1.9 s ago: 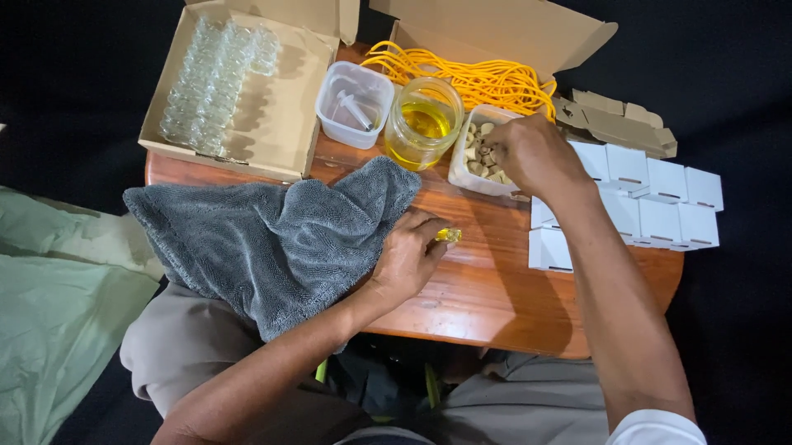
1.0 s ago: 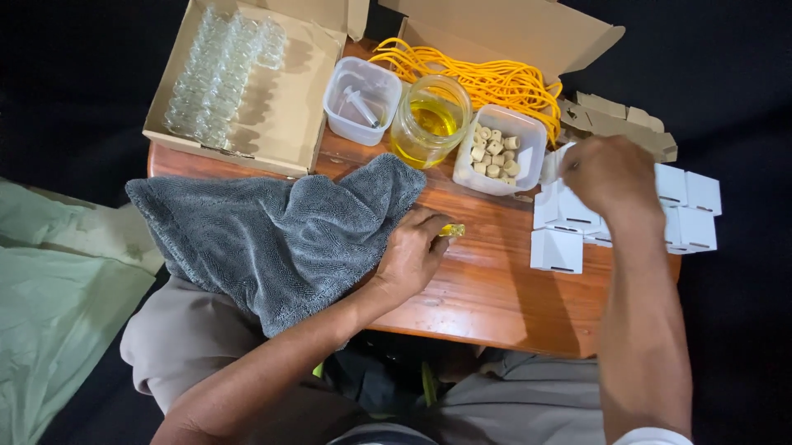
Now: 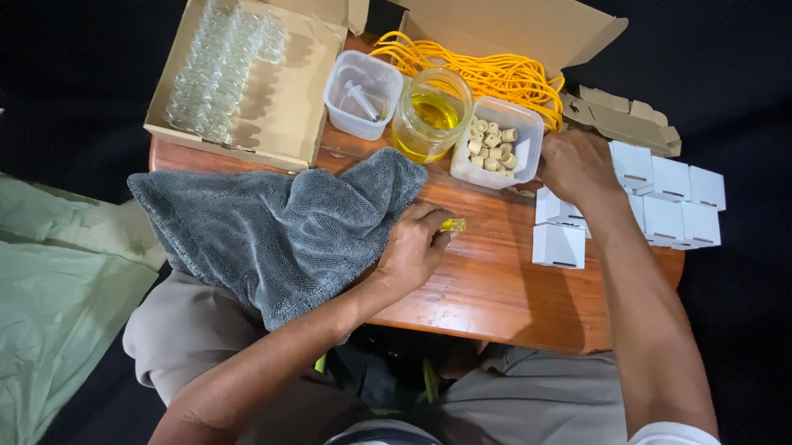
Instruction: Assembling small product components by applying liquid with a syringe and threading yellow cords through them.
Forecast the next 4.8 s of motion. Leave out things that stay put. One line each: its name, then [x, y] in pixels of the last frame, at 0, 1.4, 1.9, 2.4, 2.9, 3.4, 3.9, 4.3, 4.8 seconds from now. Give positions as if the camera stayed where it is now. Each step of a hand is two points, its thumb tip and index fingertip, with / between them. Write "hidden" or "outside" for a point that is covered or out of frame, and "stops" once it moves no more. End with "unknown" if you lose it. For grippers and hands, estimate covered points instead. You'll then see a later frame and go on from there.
small glass bottle of yellow liquid: [453, 225] [472, 248] [472, 246] [471, 250] [463, 237] [466, 250] [462, 260] [484, 377] [452, 259]
left hand: [449, 234]/[455, 220] [461, 256]/[467, 245] [465, 255]/[472, 237] [462, 261]/[473, 244] [468, 247]/[478, 222] [467, 271]/[472, 231] [461, 268]/[460, 243] [495, 373]/[493, 353] [445, 284]/[445, 261]
right hand: [545, 164]/[544, 166] [485, 245]/[478, 235] [481, 242]/[476, 221] [475, 248]/[465, 230] [466, 250]/[469, 237] [471, 258]/[473, 255] [455, 259]/[463, 230] [439, 274]/[451, 228] [441, 265]/[453, 233]

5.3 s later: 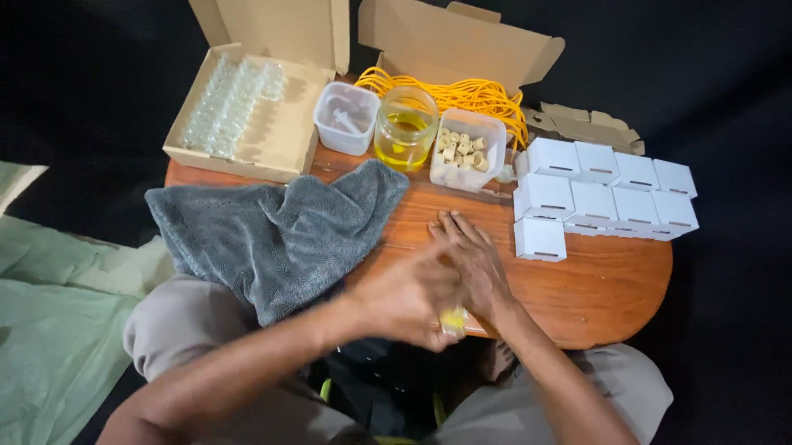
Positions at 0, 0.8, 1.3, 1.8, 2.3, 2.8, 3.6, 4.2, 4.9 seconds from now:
small glass bottle of yellow liquid: [453, 320] [425, 231] [444, 288] [415, 208] [444, 292] [420, 223] [447, 287] [447, 296] [438, 231]
left hand: [462, 336]/[462, 303] [421, 229]/[403, 221] [471, 287]/[443, 275] [421, 221]/[408, 184] [446, 276]/[433, 246] [421, 228]/[411, 215] [446, 276]/[439, 245] [452, 304]/[444, 273] [434, 242]/[444, 209]
right hand: [432, 263]/[432, 229] [423, 260]/[436, 227] [431, 265]/[431, 226] [423, 261]/[431, 224] [432, 262]/[432, 226] [422, 258]/[433, 228] [431, 260]/[432, 223] [435, 267]/[433, 231] [438, 242]/[441, 221]

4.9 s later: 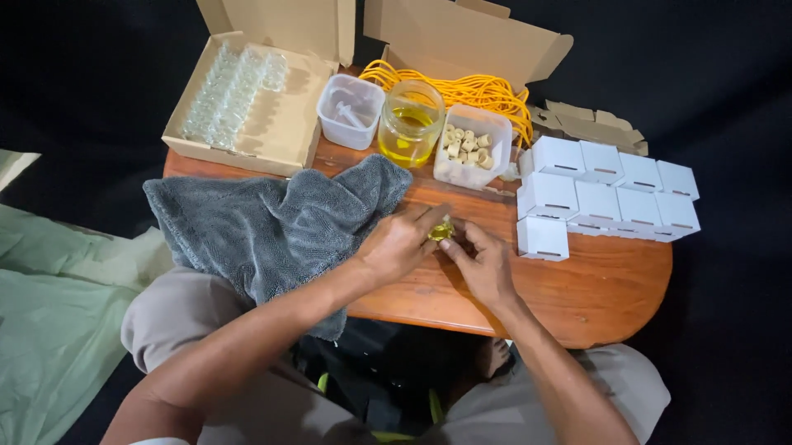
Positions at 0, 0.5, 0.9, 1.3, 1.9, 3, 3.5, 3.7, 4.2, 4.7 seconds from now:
small glass bottle of yellow liquid: [441, 231] [434, 221] [447, 232] [435, 232] [368, 183] [430, 212] [437, 211] [439, 211] [433, 189] [431, 183]
gray fluffy towel: [280, 230] [280, 230] [280, 230] [277, 234] [258, 234] [271, 228] stops
left hand: [437, 242]/[447, 209] [437, 233]/[435, 216] [442, 243]/[441, 234] [385, 216]/[381, 205] [357, 184]/[373, 174] [406, 220]/[425, 201] [430, 217]/[435, 202] [433, 221]/[435, 198] [427, 196]/[428, 183] [432, 205]/[437, 187]
right hand: [441, 242]/[444, 221] [463, 229]/[455, 226] [442, 237]/[444, 216] [438, 235]/[440, 224] [365, 194]/[372, 176] [428, 219]/[442, 208] [458, 341]/[443, 351] outside [517, 208]/[525, 218] [478, 149]/[480, 147]

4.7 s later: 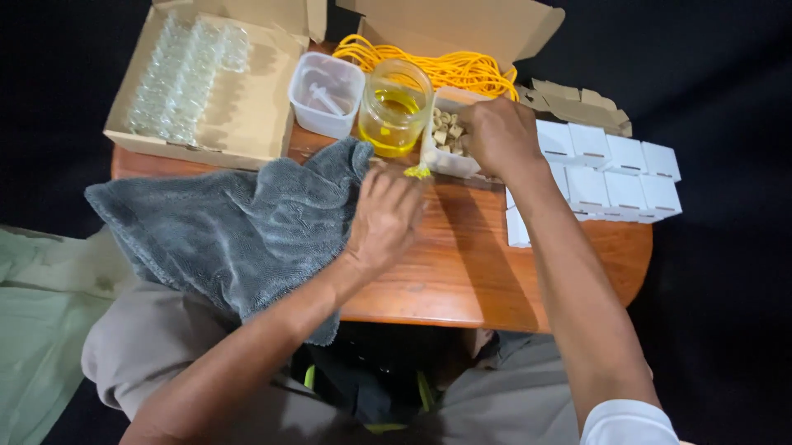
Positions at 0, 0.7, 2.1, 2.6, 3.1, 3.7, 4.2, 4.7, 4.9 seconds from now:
small wooden cap: hidden [423, 200] [420, 196] [438, 214] [447, 241] stops
yellow cord: hidden hidden [541, 1] [511, 290] [490, 259] [487, 255] [487, 255] [481, 254] [489, 326]
left hand: [422, 200]/[427, 180] [428, 204]/[430, 177] [423, 211]/[432, 181] [440, 230]/[448, 198] [448, 254]/[451, 230] [446, 253]/[453, 236] [446, 247]/[453, 239] stops
right hand: [466, 136]/[468, 133] [419, 201]/[421, 204] outside [573, 206]/[572, 201] [473, 249]/[470, 245] [477, 247]/[471, 246] [475, 246]/[470, 247] [469, 248]/[466, 249] [466, 245]/[457, 248]

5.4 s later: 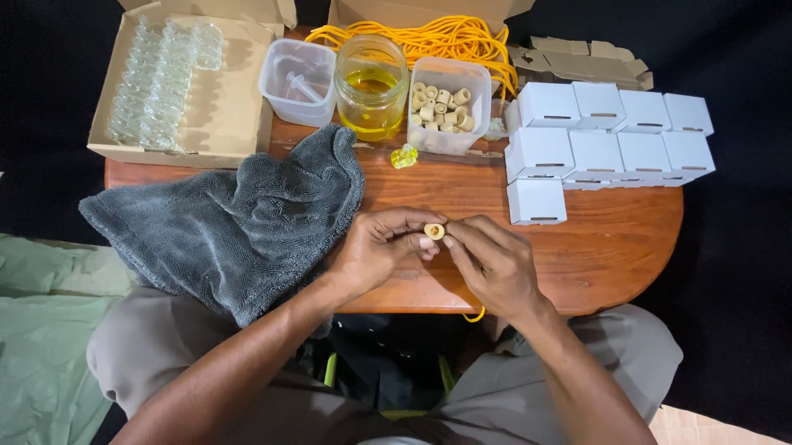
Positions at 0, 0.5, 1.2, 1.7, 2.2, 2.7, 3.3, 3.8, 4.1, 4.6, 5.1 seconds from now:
small wooden cap: [434, 231] [434, 235] [436, 241] [440, 242] [439, 238] [431, 241] [435, 224] [423, 219] [416, 216] [405, 212] [397, 209]
yellow cord: [476, 316] [481, 313] [478, 314] [478, 315] [472, 318] [443, 251] [383, 210] [435, 256] [431, 242] [449, 234] [449, 233]
left hand: [435, 239]/[442, 217] [432, 242]/[440, 223] [432, 250]/[441, 231] [439, 256]/[444, 230] [430, 234]/[437, 229] [410, 223]/[416, 225] [292, 143]/[305, 145] [433, 248]/[430, 249] [447, 256]/[446, 232] [407, 220]/[408, 210] [400, 217]/[395, 208]
right hand: [450, 234]/[436, 227] [449, 238]/[445, 233] [452, 247]/[449, 246] [447, 241]/[448, 230] [441, 239]/[442, 223] [428, 247]/[430, 235] [435, 230]/[431, 221] [441, 235]/[429, 233] [440, 251]/[439, 242] [490, 252]/[489, 250] [479, 229]/[475, 225]

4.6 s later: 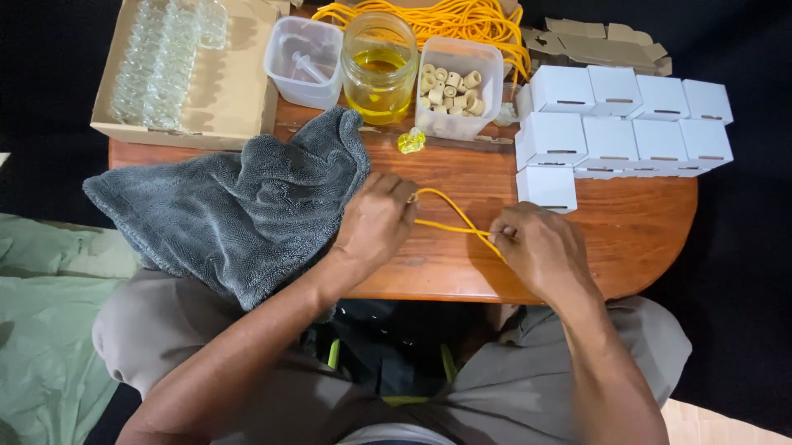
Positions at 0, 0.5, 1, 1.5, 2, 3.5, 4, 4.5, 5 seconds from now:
small wooden cap: [412, 197] [403, 194] [393, 197] [387, 195] [386, 195] [371, 189] [371, 189] hidden hidden
yellow cord: [455, 220] [455, 219] [437, 217] [438, 216] [434, 219] [444, 220] [453, 222] [472, 206] [476, 185]
left hand: [413, 205]/[415, 195] [406, 203]/[401, 193] [395, 203]/[393, 198] [387, 202]/[386, 196] [388, 197]/[379, 194] [444, 223]/[443, 211] [437, 225]/[439, 221] [421, 216]/[426, 217] [397, 192]/[403, 198]
right hand: [497, 239]/[497, 237] [486, 215]/[483, 211] [477, 219]/[480, 216] [482, 229]/[478, 219] [464, 246]/[464, 228] [460, 232]/[453, 220] [463, 228]/[455, 216] [534, 196]/[522, 198] [578, 178]/[559, 191]

